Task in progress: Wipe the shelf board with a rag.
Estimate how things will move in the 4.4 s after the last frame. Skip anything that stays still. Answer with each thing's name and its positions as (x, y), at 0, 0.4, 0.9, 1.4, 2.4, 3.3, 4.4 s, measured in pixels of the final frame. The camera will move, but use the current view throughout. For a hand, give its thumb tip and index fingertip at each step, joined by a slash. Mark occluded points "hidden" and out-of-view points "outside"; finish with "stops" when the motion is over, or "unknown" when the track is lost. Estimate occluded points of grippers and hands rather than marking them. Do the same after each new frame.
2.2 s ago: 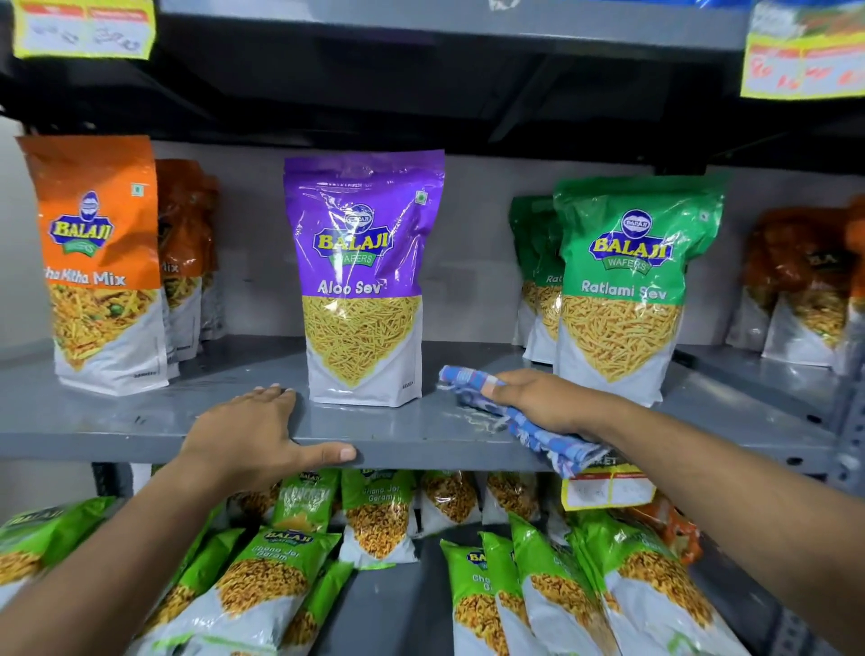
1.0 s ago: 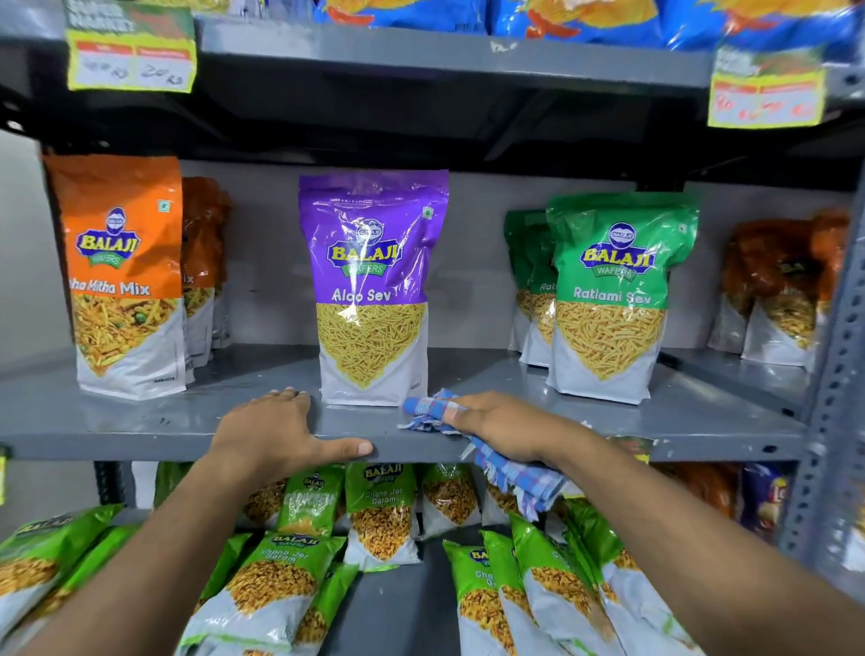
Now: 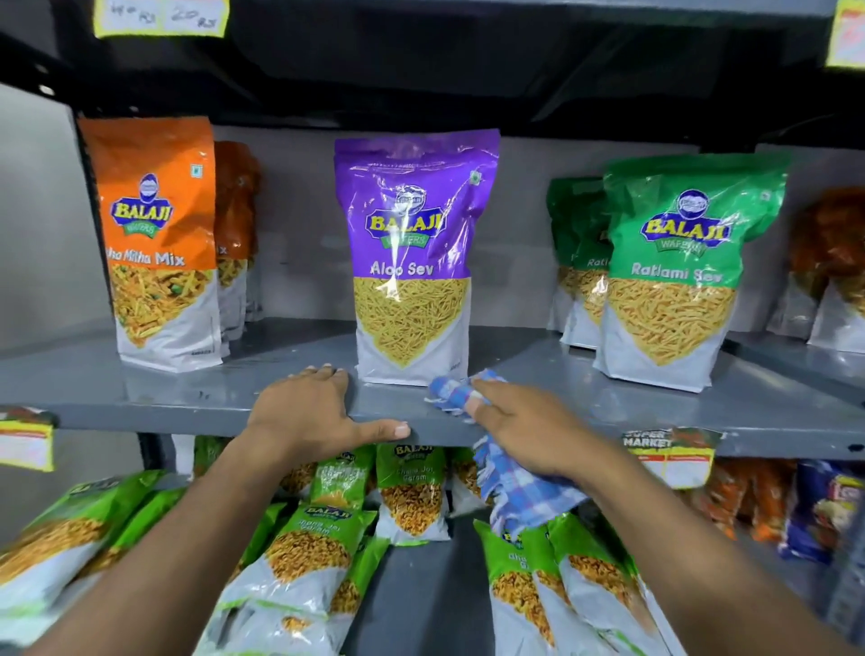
blue checked rag: (503, 463) (563, 366) (522, 375) (535, 399) (544, 393) (584, 450) (695, 474)
left hand: (401, 432)/(345, 399) (401, 431)/(345, 399) (403, 429)/(345, 389) (404, 431)/(343, 403) (408, 434)/(342, 407) (529, 421)/(486, 359) (647, 444)/(548, 397)
right hand: (465, 398)/(468, 384) (560, 317)/(546, 339) (495, 347)/(510, 362) (495, 368)/(494, 382) (523, 347)/(506, 368) (562, 379)/(563, 389) (674, 409)/(662, 397)

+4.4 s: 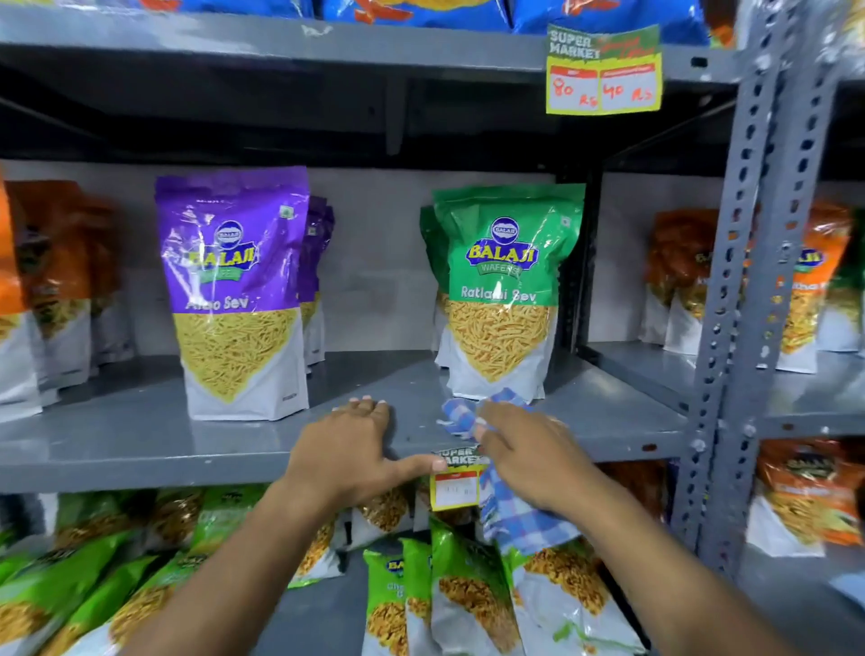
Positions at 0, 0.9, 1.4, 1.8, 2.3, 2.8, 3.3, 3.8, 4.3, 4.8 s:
blue checked rag: (501, 487) (545, 421) (577, 435) (574, 433) (578, 439) (570, 431) (576, 338) (561, 354) (565, 365) (599, 384)
green Ratlami Sev pouch: (501, 293) (501, 293) (501, 293) (478, 295) stops
left hand: (443, 462)/(386, 421) (468, 459)/(406, 424) (485, 389)/(405, 352) (485, 370)/(463, 354) (514, 464)/(443, 408) (508, 445)/(438, 412) (508, 444)/(435, 386) (507, 447)/(440, 374) (508, 447)/(435, 376) (510, 443)/(436, 381)
right hand: (480, 425)/(482, 413) (522, 354)/(533, 383) (550, 396)/(553, 407) (555, 393)/(557, 404) (549, 396)/(542, 396) (557, 374)/(544, 377) (576, 310)/(573, 307) (518, 346)/(522, 342) (524, 355)/(526, 356) (551, 358)/(558, 366)

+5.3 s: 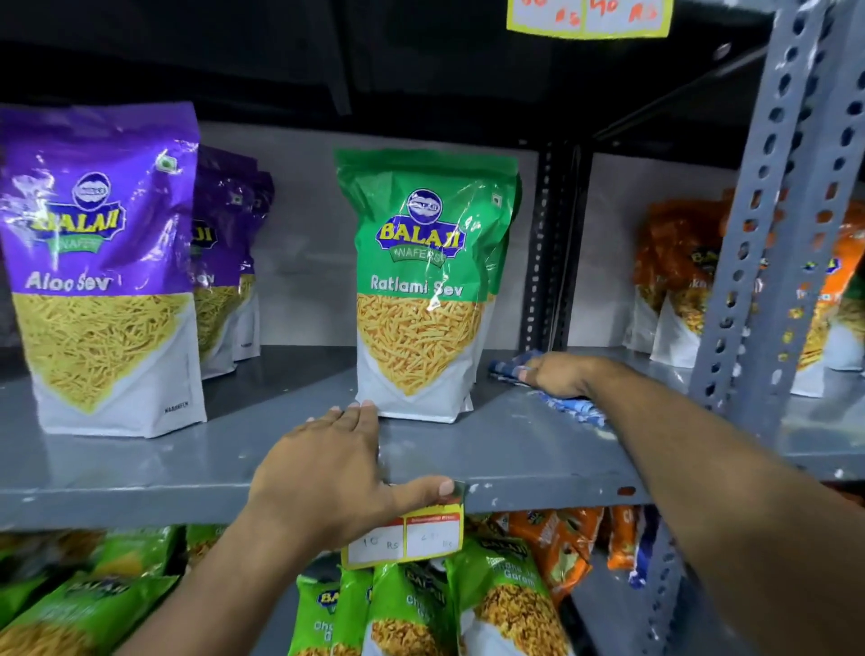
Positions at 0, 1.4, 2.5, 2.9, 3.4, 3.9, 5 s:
blue checked rag: (557, 396) (583, 452) (578, 469) (571, 458) (571, 498) (556, 488) (576, 461)
left hand: (444, 485)/(373, 390) (448, 488)/(376, 404) (451, 491)/(377, 404) (449, 489)/(375, 432) (451, 489)/(378, 406) (449, 488)/(375, 422) (451, 488)/(377, 424)
right hand: (507, 364)/(520, 371) (544, 397)/(539, 421) (536, 403)/(540, 419) (523, 404)/(514, 402) (526, 421)/(512, 417) (517, 425)/(506, 408) (539, 409)/(536, 423)

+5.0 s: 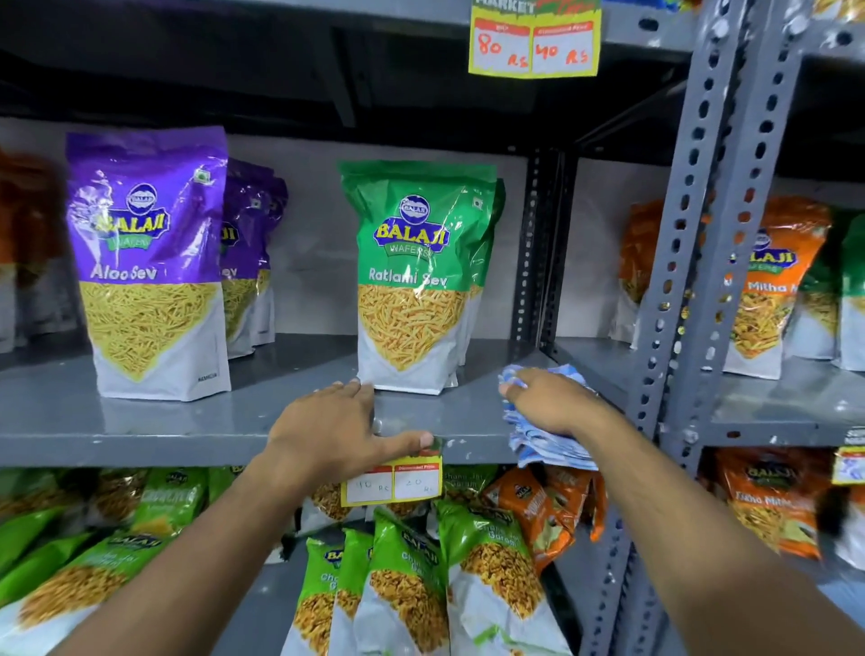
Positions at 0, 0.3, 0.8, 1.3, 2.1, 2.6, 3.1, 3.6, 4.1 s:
blue checked rag: (541, 427) (522, 448) (523, 431) (538, 441) (502, 403) (515, 475) (299, 638) (223, 630) (240, 650)
left hand: (426, 440)/(370, 396) (423, 441)/(368, 398) (424, 439)/(370, 406) (425, 439)/(371, 406) (424, 438)/(366, 415) (425, 451)/(369, 415) (183, 590)/(179, 491) (173, 614)/(161, 571) (206, 634)/(204, 599)
right hand: (509, 382)/(508, 396) (500, 399)/(488, 388) (500, 387)/(486, 376) (530, 398)/(529, 410) (477, 368)/(481, 379) (491, 406)/(466, 395) (330, 551)/(344, 481) (239, 580)/(255, 539) (226, 616)/(256, 582)

